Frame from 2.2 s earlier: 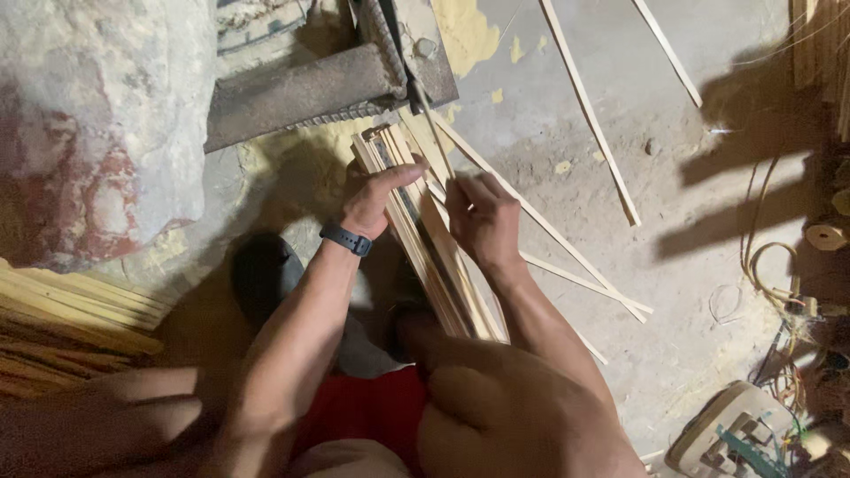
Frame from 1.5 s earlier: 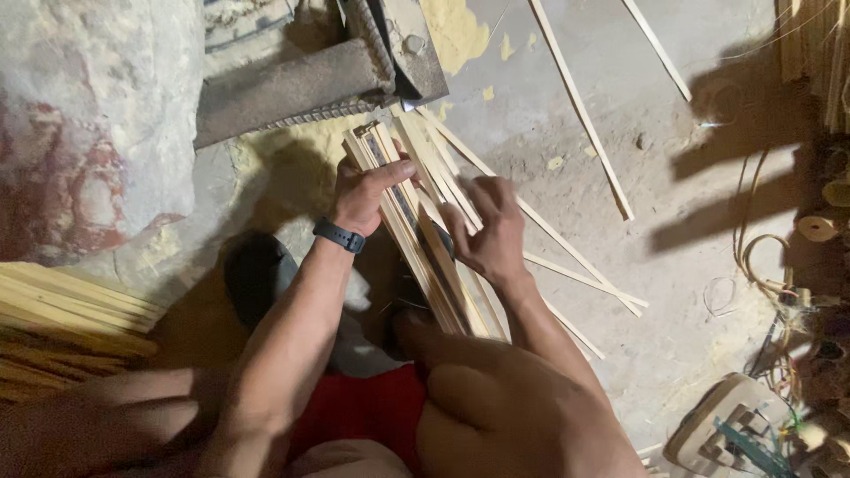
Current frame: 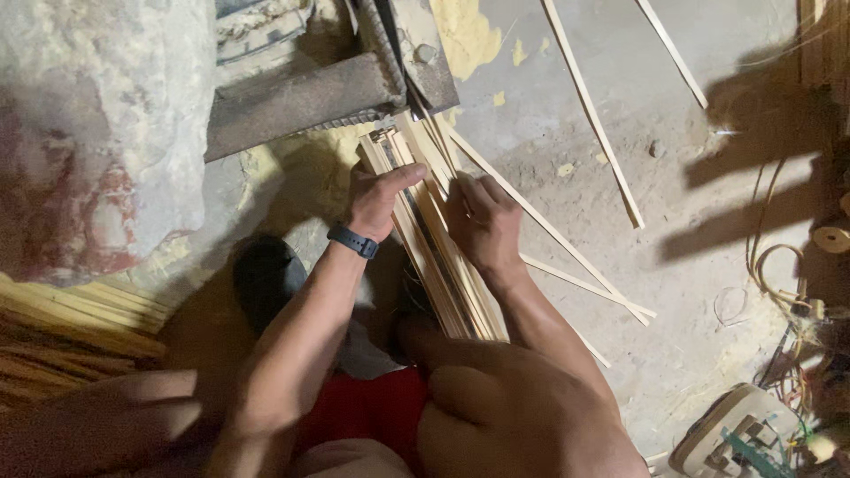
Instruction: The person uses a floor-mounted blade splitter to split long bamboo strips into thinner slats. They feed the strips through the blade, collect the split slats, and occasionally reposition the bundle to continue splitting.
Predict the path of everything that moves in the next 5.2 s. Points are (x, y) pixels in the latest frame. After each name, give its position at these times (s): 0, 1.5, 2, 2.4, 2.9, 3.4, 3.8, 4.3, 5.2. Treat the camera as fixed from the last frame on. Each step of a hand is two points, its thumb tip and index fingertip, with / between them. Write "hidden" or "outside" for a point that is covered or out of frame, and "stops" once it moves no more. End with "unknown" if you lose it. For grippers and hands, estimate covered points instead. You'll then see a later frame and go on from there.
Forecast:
thin bamboo strip: hidden hidden hidden hidden hidden hidden (474, 200) (452, 170) hidden
right hand: (455, 184)/(453, 174) (456, 220)/(461, 199) (420, 159)/(430, 154) (452, 221)/(448, 208) (437, 162)/(436, 149) (475, 215)/(480, 193) (482, 209)/(480, 194) (454, 183)/(453, 171) (455, 180)/(452, 173)

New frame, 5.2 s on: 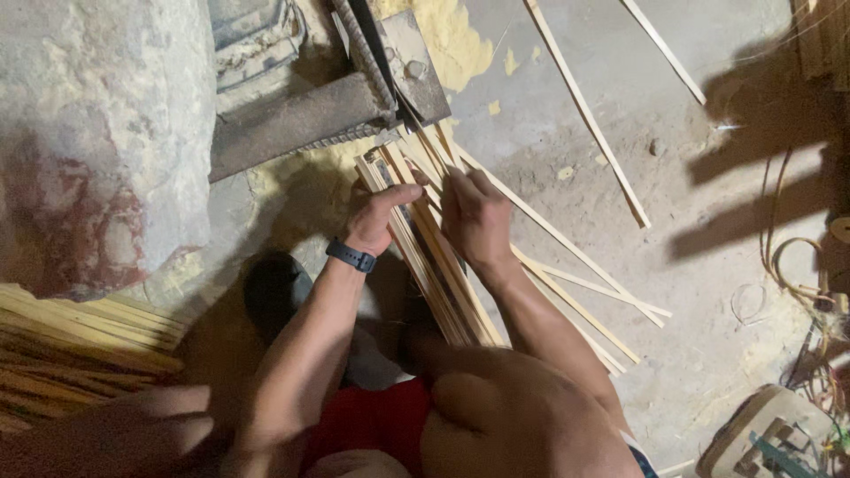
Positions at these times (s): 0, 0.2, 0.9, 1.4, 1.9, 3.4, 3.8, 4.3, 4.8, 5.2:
bundle of bamboo strips: (428, 250) (426, 252) (428, 248) (432, 250) (427, 252) (424, 250) (428, 251) (425, 248) (426, 251) (453, 254)
left hand: (414, 189)/(414, 172) (410, 190)/(416, 180) (411, 190)/(411, 170) (424, 189)/(421, 181) (413, 187)/(412, 173) (405, 191)/(412, 173) (421, 187)/(417, 171) (407, 193)/(412, 171) (421, 198)/(420, 174) (454, 197)/(461, 176)
right hand: (450, 184)/(447, 177) (403, 180)/(429, 168) (438, 170)/(439, 176) (453, 220)/(450, 212) (432, 172)/(432, 160) (433, 165)/(431, 157) (453, 225)/(460, 205) (436, 168)/(440, 182) (493, 223)/(497, 201) (477, 249)/(477, 235)

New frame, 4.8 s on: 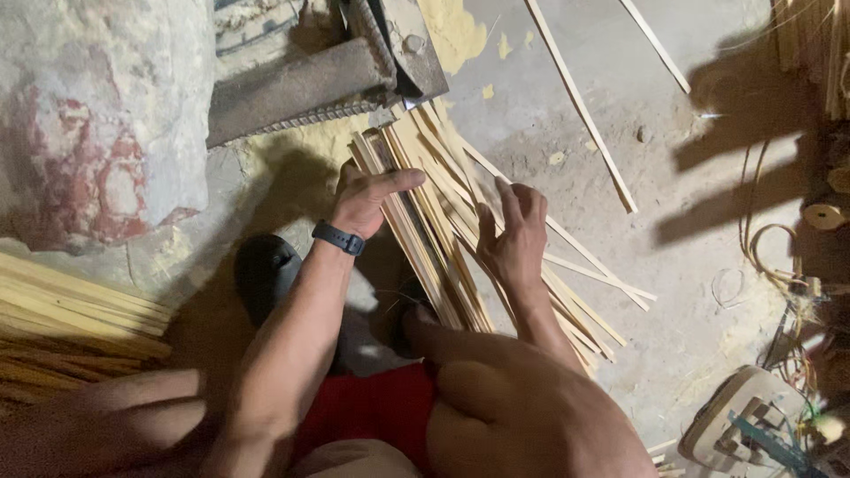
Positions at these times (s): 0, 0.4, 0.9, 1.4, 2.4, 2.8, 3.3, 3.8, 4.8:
bundle of bamboo strips: (420, 232) (447, 236) (469, 298) (421, 269) (420, 263) stops
thin bamboo strip: hidden hidden hidden hidden hidden (432, 166) (447, 192) hidden hidden
left hand: (415, 179)/(413, 156) (448, 177)/(454, 158) (466, 227)/(451, 234) (395, 169)/(402, 177) (393, 182)/(397, 182) (391, 170)/(398, 169) (401, 170)/(398, 172) (383, 172)/(390, 169) (396, 172)/(399, 168)
right hand: (486, 205)/(490, 183) (470, 231)/(470, 217) (513, 276)/(505, 270) (471, 194)/(469, 189) (447, 207)/(449, 182) (438, 178)/(433, 164) (445, 189)/(443, 169) (412, 155)/(411, 144) (441, 187)/(436, 177)

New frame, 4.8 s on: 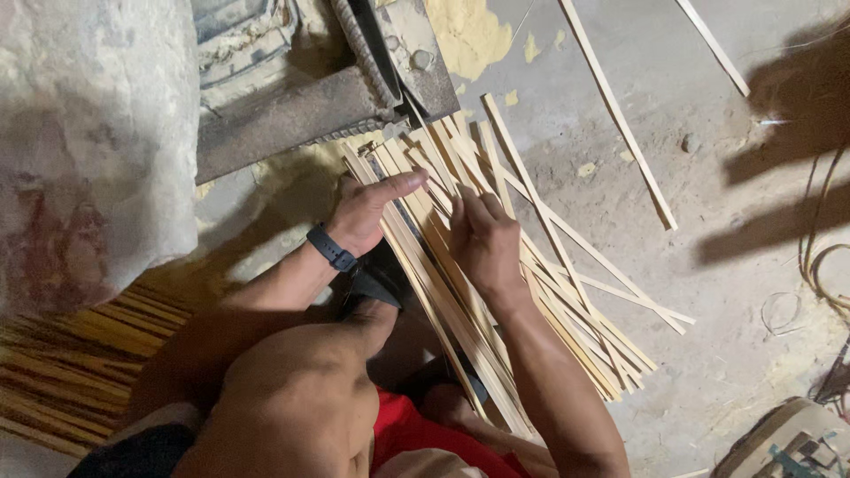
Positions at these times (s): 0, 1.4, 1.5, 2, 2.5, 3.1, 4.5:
right hand: (458, 201)/(453, 191) (467, 207)/(467, 191) (456, 231)/(468, 207) (425, 175)/(433, 169) (457, 228)/(452, 219) (434, 178)/(443, 179) (464, 211)/(460, 182)

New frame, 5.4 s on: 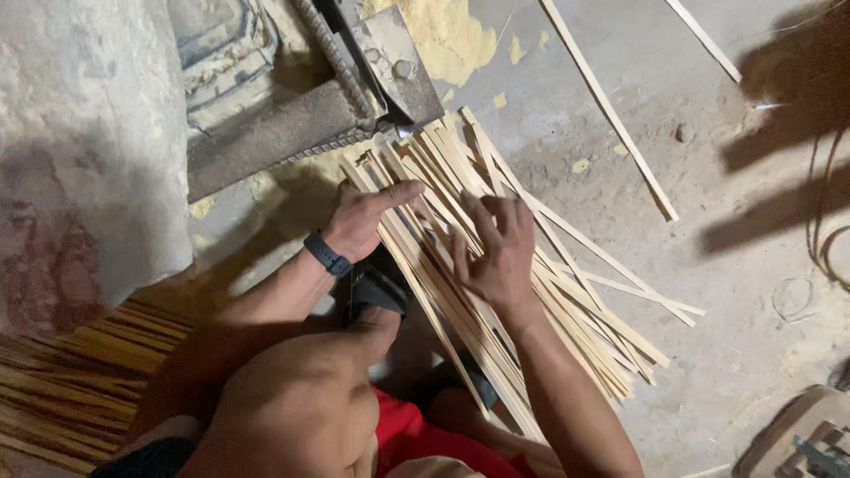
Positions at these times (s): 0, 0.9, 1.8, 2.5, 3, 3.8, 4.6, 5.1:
left hand: (413, 192)/(414, 198) (411, 192)/(407, 174) (395, 189)/(398, 181) (394, 190)/(403, 186) (401, 192)/(403, 182) (406, 192)/(411, 176) (409, 195)/(405, 194) (395, 199)/(396, 194)
right hand: (459, 223)/(461, 198) (457, 233)/(462, 207) (416, 190)/(423, 167) (404, 180)/(411, 167) (448, 214)/(443, 199) (449, 208)/(444, 207) (446, 238)/(450, 210) (414, 175)/(418, 168)

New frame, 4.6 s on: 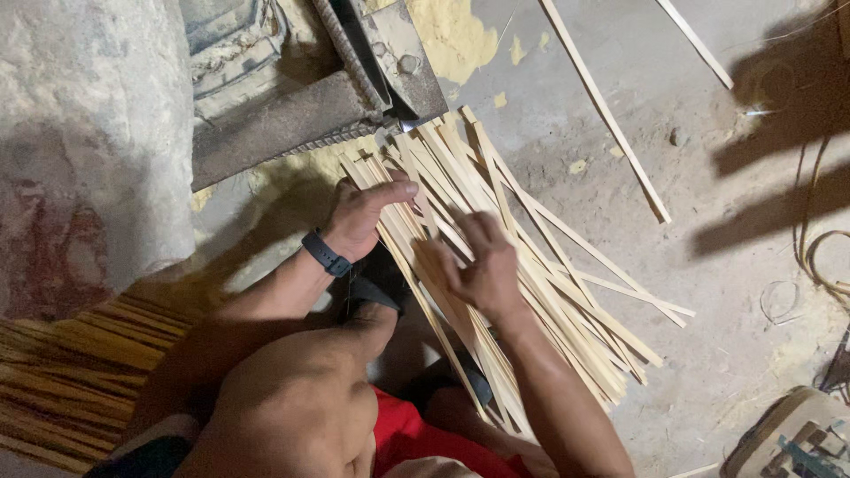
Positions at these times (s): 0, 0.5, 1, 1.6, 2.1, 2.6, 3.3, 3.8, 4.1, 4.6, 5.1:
left hand: (408, 192)/(405, 192) (394, 197)/(395, 192) (410, 190)/(412, 172) (402, 189)/(411, 186) (401, 189)/(404, 166) (384, 184)/(380, 176) (387, 185)/(385, 181) (402, 186)/(404, 180) (402, 186)/(401, 163) (401, 180)/(396, 165) (393, 179)/(396, 170)
right hand: (445, 236)/(450, 208) (414, 172)/(418, 166) (449, 219)/(442, 210) (458, 205)/(459, 186) (444, 201)/(438, 185) (421, 183)/(418, 159) (414, 168)/(415, 162) (446, 228)/(443, 214) (433, 183)/(435, 167) (457, 227)/(460, 205) (419, 171)/(421, 169)

